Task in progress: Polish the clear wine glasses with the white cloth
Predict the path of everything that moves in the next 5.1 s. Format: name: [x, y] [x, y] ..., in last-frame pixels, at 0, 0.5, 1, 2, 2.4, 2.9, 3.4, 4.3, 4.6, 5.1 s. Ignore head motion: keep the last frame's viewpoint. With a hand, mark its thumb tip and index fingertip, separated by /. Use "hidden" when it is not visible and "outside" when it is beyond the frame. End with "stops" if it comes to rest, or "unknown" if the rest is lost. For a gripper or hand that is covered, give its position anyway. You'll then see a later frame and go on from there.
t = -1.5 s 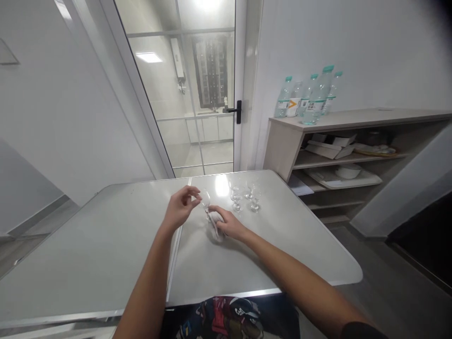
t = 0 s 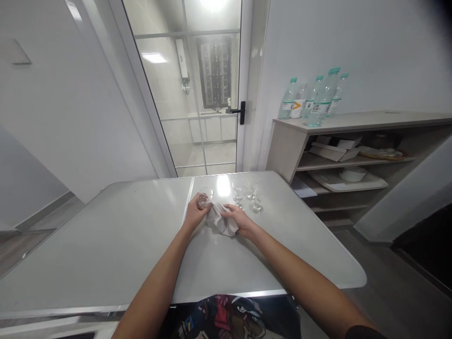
white cloth: [222, 220] [224, 204] [218, 214] [222, 214] [215, 220] [219, 215] [222, 213] [222, 206] [223, 211] [227, 206]
clear wine glass: [205, 201] [211, 205] [213, 213] [217, 212] [212, 219] [214, 216] [215, 212] [226, 215] [224, 214] [228, 210]
left hand: [211, 205]/[207, 199] [211, 209]/[210, 202] [217, 223]/[217, 208] [216, 214]/[215, 218] [210, 214]/[204, 225] [213, 210]/[210, 223] [208, 203]/[211, 219] [222, 223]/[213, 211] [220, 221]/[212, 214] [225, 220]/[214, 215]
right hand: [220, 213]/[223, 209] [230, 201]/[230, 200] [222, 220]/[218, 195] [222, 222]/[214, 201] [215, 227]/[208, 213] [219, 220]/[214, 200] [224, 219]/[223, 201] [226, 216]/[220, 212] stops

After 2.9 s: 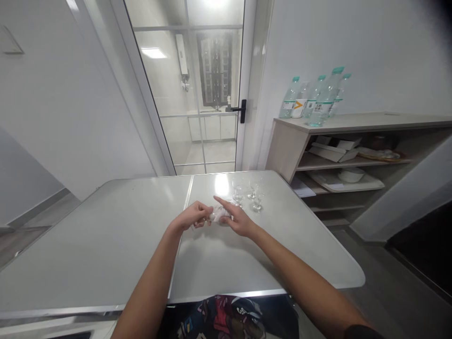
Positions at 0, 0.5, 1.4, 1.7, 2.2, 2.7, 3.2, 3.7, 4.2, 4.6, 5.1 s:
white cloth: [219, 214] [223, 212] [222, 205] [223, 210] [227, 205] [222, 203] [229, 219] [228, 204] [231, 205] [238, 201] [219, 204]
clear wine glass: [214, 215] [216, 211] [226, 215] [224, 213] [229, 209] [227, 211] [226, 208] [226, 212] [226, 215] [230, 208] [221, 202]
left hand: [214, 209]/[209, 222] [208, 202]/[211, 218] [222, 222]/[213, 210] [220, 220]/[213, 213] [225, 219]/[215, 214] [221, 215]/[218, 222] [218, 210]/[216, 210] [218, 216]/[215, 222] [221, 219]/[213, 223] [221, 212]/[214, 218] [223, 210]/[218, 216]
right hand: [219, 219]/[214, 199] [224, 218]/[224, 200] [227, 215]/[220, 211] [226, 213]/[222, 209] [227, 212]/[222, 208] [230, 211]/[226, 209] [227, 204]/[229, 212] [228, 211]/[224, 204] [228, 211]/[226, 210] [233, 198]/[232, 200] [225, 215]/[213, 203]

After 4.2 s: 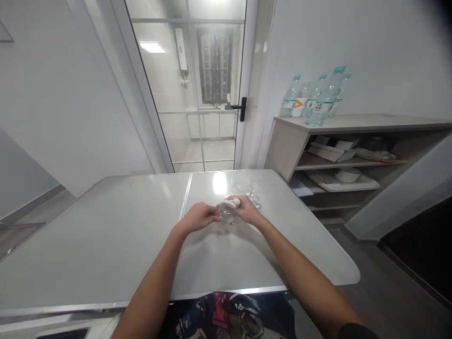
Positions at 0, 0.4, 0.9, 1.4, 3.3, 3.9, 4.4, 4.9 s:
white cloth: [231, 203] [238, 199] [219, 202] [225, 205] [219, 211] [227, 224] [223, 227] [227, 253]
clear wine glass: [225, 213] [229, 206] [221, 199] [219, 195] [205, 193] [226, 210] [221, 201] [210, 193]
left hand: [220, 217]/[212, 221] [220, 210]/[213, 215] [222, 208]/[218, 214] [221, 201]/[218, 211] [208, 203]/[202, 183] [228, 219]/[227, 197] [222, 209]/[217, 189] [215, 187]/[207, 176]
right hand: [228, 209]/[225, 208] [233, 196]/[232, 198] [224, 213]/[213, 200] [221, 200]/[218, 203] [223, 202]/[220, 205] [219, 209]/[223, 210] [216, 211]/[220, 213] [208, 232]/[218, 240]

